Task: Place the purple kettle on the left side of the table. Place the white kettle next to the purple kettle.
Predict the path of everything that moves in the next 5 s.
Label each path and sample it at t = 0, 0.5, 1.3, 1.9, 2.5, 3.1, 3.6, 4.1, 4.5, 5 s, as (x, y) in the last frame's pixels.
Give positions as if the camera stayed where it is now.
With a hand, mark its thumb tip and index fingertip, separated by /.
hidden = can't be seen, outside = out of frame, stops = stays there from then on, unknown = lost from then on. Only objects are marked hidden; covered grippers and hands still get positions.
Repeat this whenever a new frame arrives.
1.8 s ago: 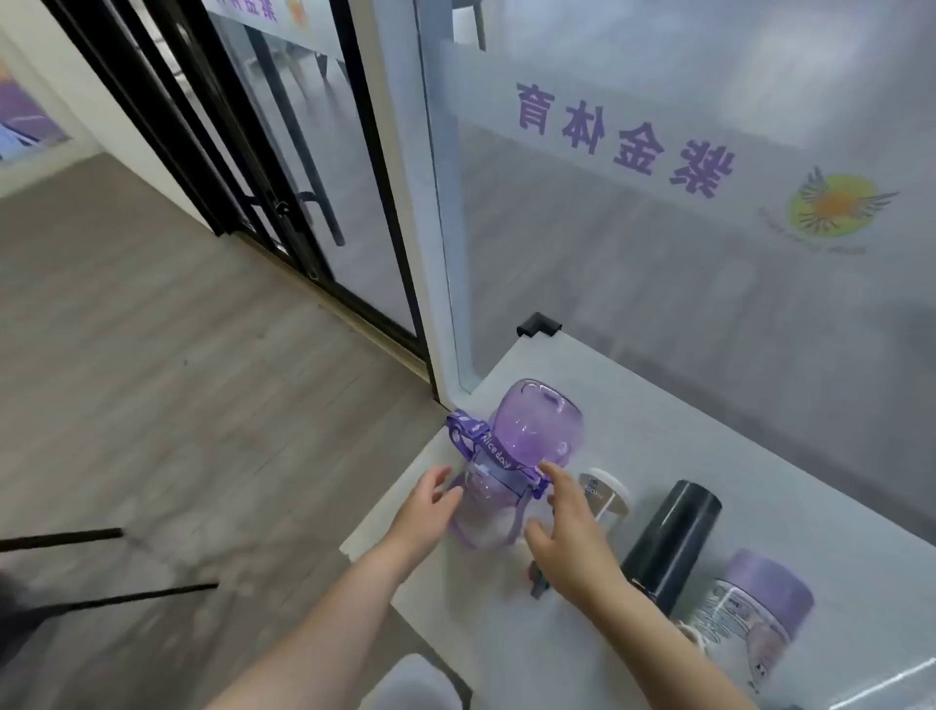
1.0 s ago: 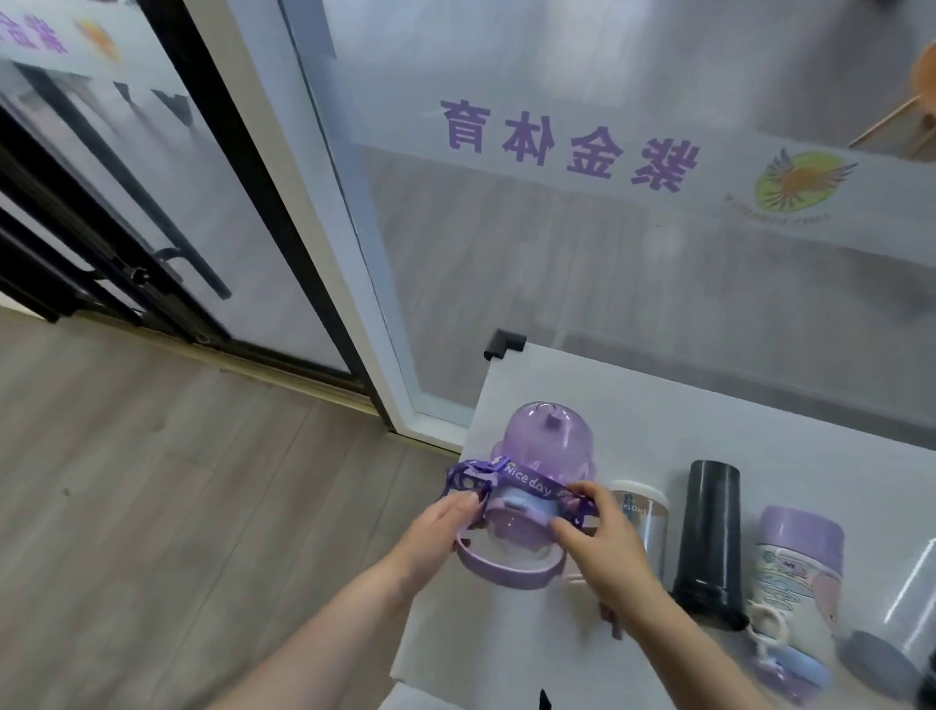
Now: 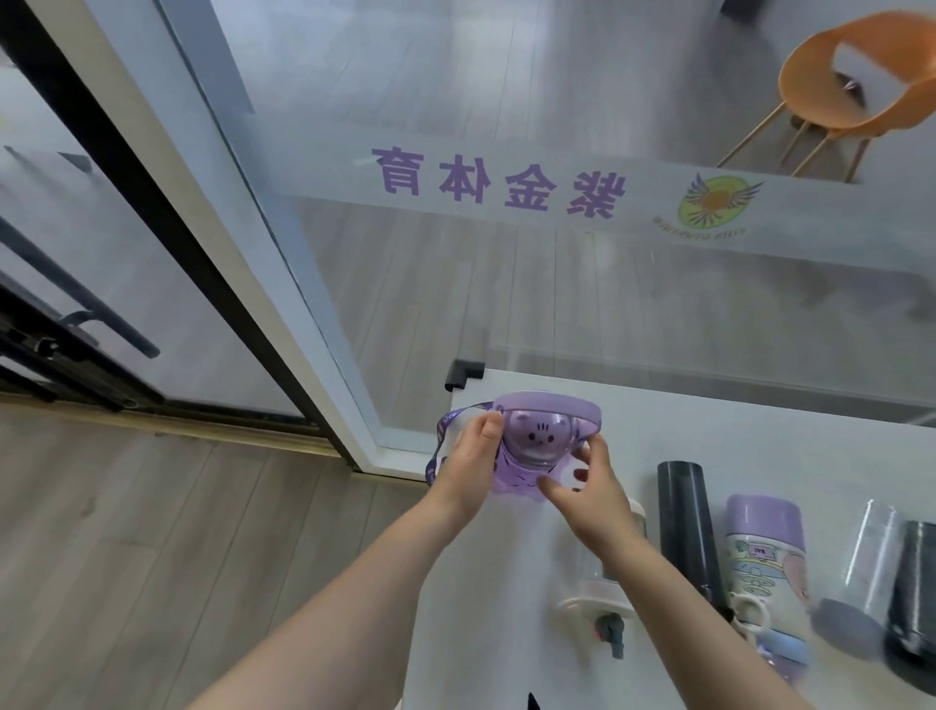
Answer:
purple kettle with handle and strap: (534, 442) (530, 400) (520, 362) stops
white-lidded kettle with ring and figurine: (604, 586) (604, 586) (604, 586) (604, 586) (622, 540) (627, 440) (604, 376) stops
left hand: (503, 411)/(518, 417) (477, 466)/(462, 434) (476, 554)/(454, 468) (492, 554)/(470, 498) (494, 543)/(477, 498) stops
right hand: (537, 478)/(567, 431) (508, 417)/(558, 385) (518, 396)/(571, 354) (653, 585)/(602, 535) (612, 581)/(625, 504) (593, 475)/(620, 440) (582, 407)/(605, 373) (587, 401)/(606, 365) (601, 419)/(621, 370) (735, 539)/(672, 501)

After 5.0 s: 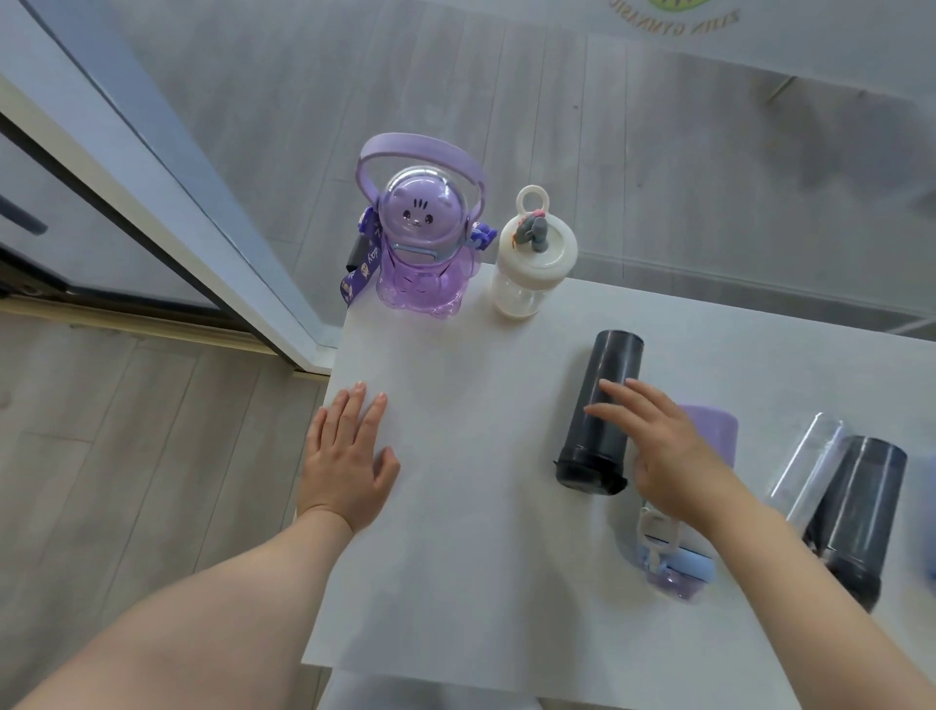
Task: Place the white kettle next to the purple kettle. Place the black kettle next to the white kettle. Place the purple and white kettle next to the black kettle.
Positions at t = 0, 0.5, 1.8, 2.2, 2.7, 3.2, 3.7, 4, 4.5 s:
tall black translucent kettle: (600, 411) (596, 418) (635, 384) (636, 360) (635, 317) (632, 260) stops
left hand: (384, 450)/(378, 399) (383, 450)/(377, 399) (382, 449)/(377, 400) (383, 449)/(378, 400) (382, 448)/(377, 399) (382, 448)/(377, 400) (381, 449)/(377, 400) (382, 450)/(378, 402) (459, 470)/(436, 426)
right hand: (658, 454)/(595, 412) (624, 469)/(582, 417) (565, 416)/(635, 368) (588, 399)/(632, 350) (593, 356)/(634, 317) (613, 314)/(612, 278) (634, 322)/(637, 264) (690, 418)/(659, 374) (735, 529)/(670, 466)

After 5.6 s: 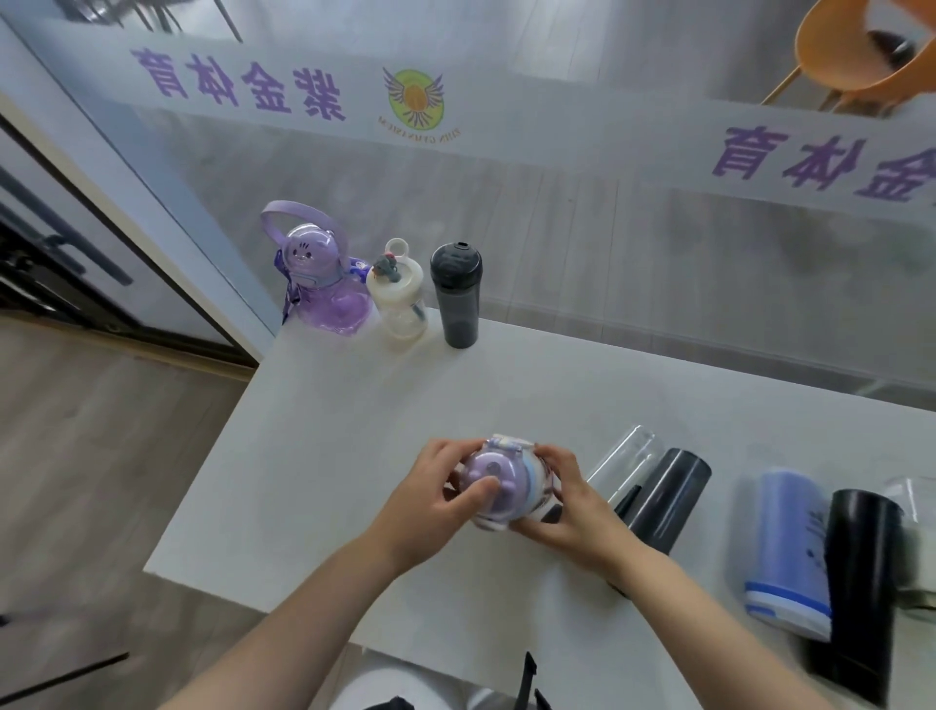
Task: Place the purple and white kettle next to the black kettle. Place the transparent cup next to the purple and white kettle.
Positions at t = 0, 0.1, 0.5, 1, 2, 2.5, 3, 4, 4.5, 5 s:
purple and white cartoon kettle: (505, 482) (513, 470) (539, 451) (533, 385) (522, 292) stops
transparent cup with gray lid: (622, 467) (622, 467) (622, 467) (622, 467) (622, 467) (622, 467) (622, 467) (599, 394) (597, 315) (594, 311)
left hand: (494, 481)/(490, 446) (508, 459)/(503, 435) (514, 436)/(520, 413) (427, 467)/(424, 434) stops
right hand: (508, 523)/(532, 450) (507, 511)/(530, 440) (513, 486)/(540, 429) (507, 417)/(536, 369) (497, 322)/(528, 292) (590, 447)/(563, 421) (633, 528)/(585, 484) (567, 414)/(605, 382) (570, 338)/(605, 317) (569, 350)/(613, 320)

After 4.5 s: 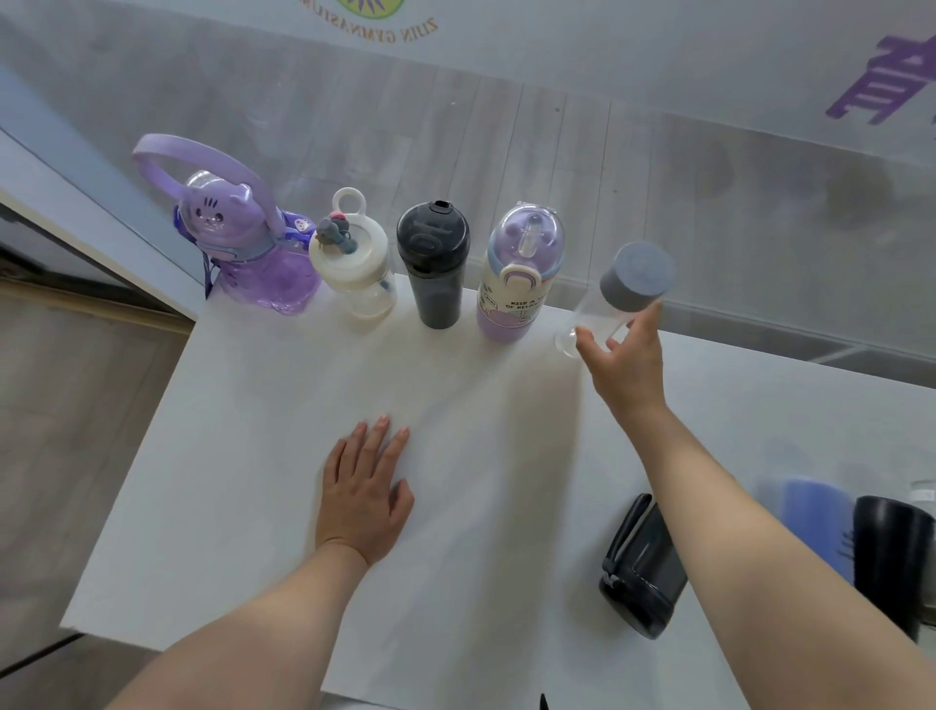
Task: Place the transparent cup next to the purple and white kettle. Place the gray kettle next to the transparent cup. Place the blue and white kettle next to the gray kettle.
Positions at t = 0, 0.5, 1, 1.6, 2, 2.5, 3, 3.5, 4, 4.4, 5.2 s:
dark gray kettle with carry loop: (645, 565) (645, 565) (645, 565) (700, 584) (736, 625) (772, 628) (769, 458) (715, 335) (698, 317) stops
blue and white kettle: (818, 523) (818, 523) (818, 523) (818, 523) (818, 523) (818, 523) (818, 523) (818, 523) (818, 523) (818, 523) (791, 564)
left hand: (399, 484)/(399, 434) (398, 485)/(399, 435) (398, 485)/(397, 436) (619, 634)/(620, 558) (666, 661)/(657, 587) (678, 590)/(665, 553) (557, 563)/(545, 511) (549, 564)/(547, 508) stops
right hand: (580, 328)/(624, 299) (578, 341)/(633, 302) (659, 515)/(674, 471) (694, 621)/(675, 541) (680, 642)/(691, 562) (713, 624)/(736, 536) (706, 481)/(719, 432) (675, 363)/(695, 324) (664, 346)/(689, 303) (721, 424)/(745, 366) (855, 628)/(774, 551)

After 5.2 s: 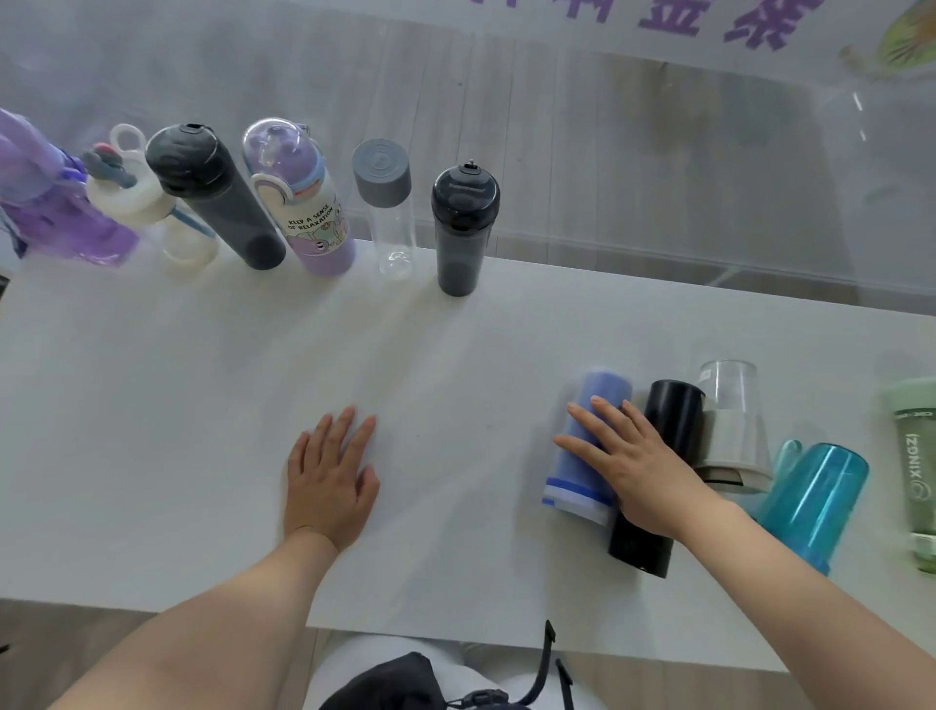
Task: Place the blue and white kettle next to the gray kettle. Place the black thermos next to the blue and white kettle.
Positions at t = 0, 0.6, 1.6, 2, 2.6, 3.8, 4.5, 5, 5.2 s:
blue and white kettle: (588, 447) (560, 408) (560, 308) (554, 240) (546, 236) stops
black thermos with gold trim: (661, 454) (661, 454) (661, 454) (661, 454) (661, 454) (758, 512) (825, 520) (790, 514) (719, 470)
left hand: (365, 469)/(366, 423) (364, 470)/(367, 424) (365, 469)/(368, 423) (366, 469)/(368, 421) (363, 472)/(367, 425) (651, 549)/(630, 487) (704, 513)/(667, 465) (692, 450)/(675, 447) (642, 436)/(633, 434)
right hand: (637, 492)/(567, 435) (546, 445)/(570, 371) (522, 354)/(558, 317) (521, 288)/(556, 262) (530, 312)/(578, 276) (643, 515)/(666, 471) (668, 522)/(689, 445) (691, 496)/(692, 423) (668, 476)/(676, 407)

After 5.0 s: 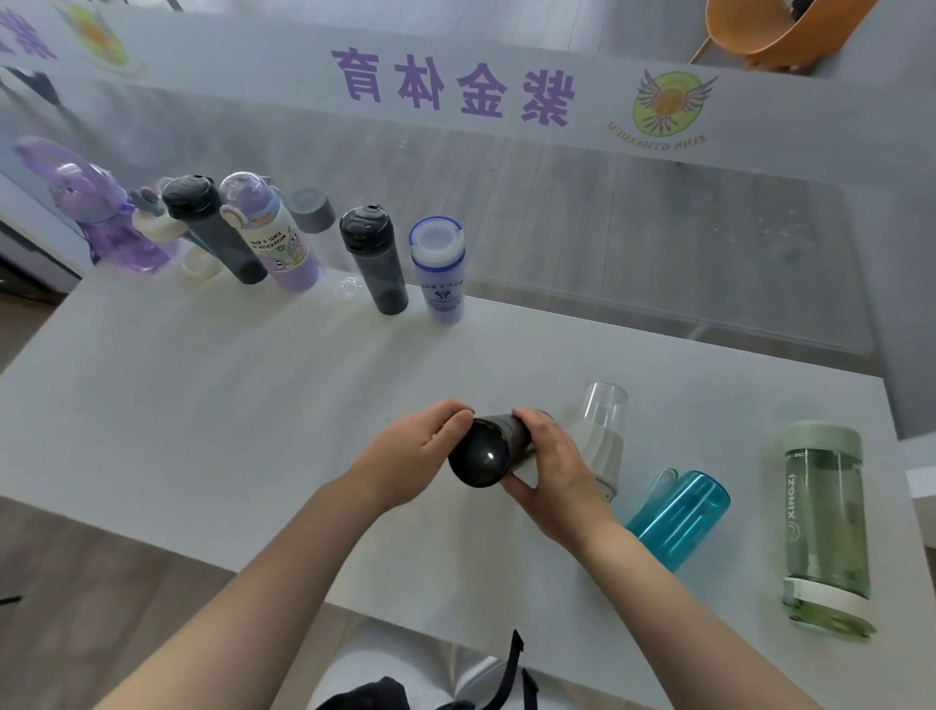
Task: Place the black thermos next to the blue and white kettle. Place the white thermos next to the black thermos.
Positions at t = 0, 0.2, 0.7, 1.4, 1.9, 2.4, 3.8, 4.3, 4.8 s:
black thermos with gold trim: (488, 448) (474, 425) (517, 349) (514, 258) stops
white thermos with clear base: (597, 439) (597, 439) (597, 439) (597, 439) (597, 439) (597, 439) (575, 343) (579, 292) (580, 294)
left hand: (464, 411)/(476, 421) (434, 400)/(458, 414) (428, 469)/(402, 403) (429, 476)/(401, 405) (427, 477)/(401, 406) (424, 475)/(401, 412) (397, 458)/(399, 422) stops
right hand: (496, 471)/(515, 413) (484, 454)/(505, 399) (502, 390)/(524, 360) (496, 284)/(524, 271) (512, 315)/(543, 281) (584, 450)/(533, 401) (548, 369)/(576, 340) (557, 320)/(575, 297) (564, 326)/(565, 306)

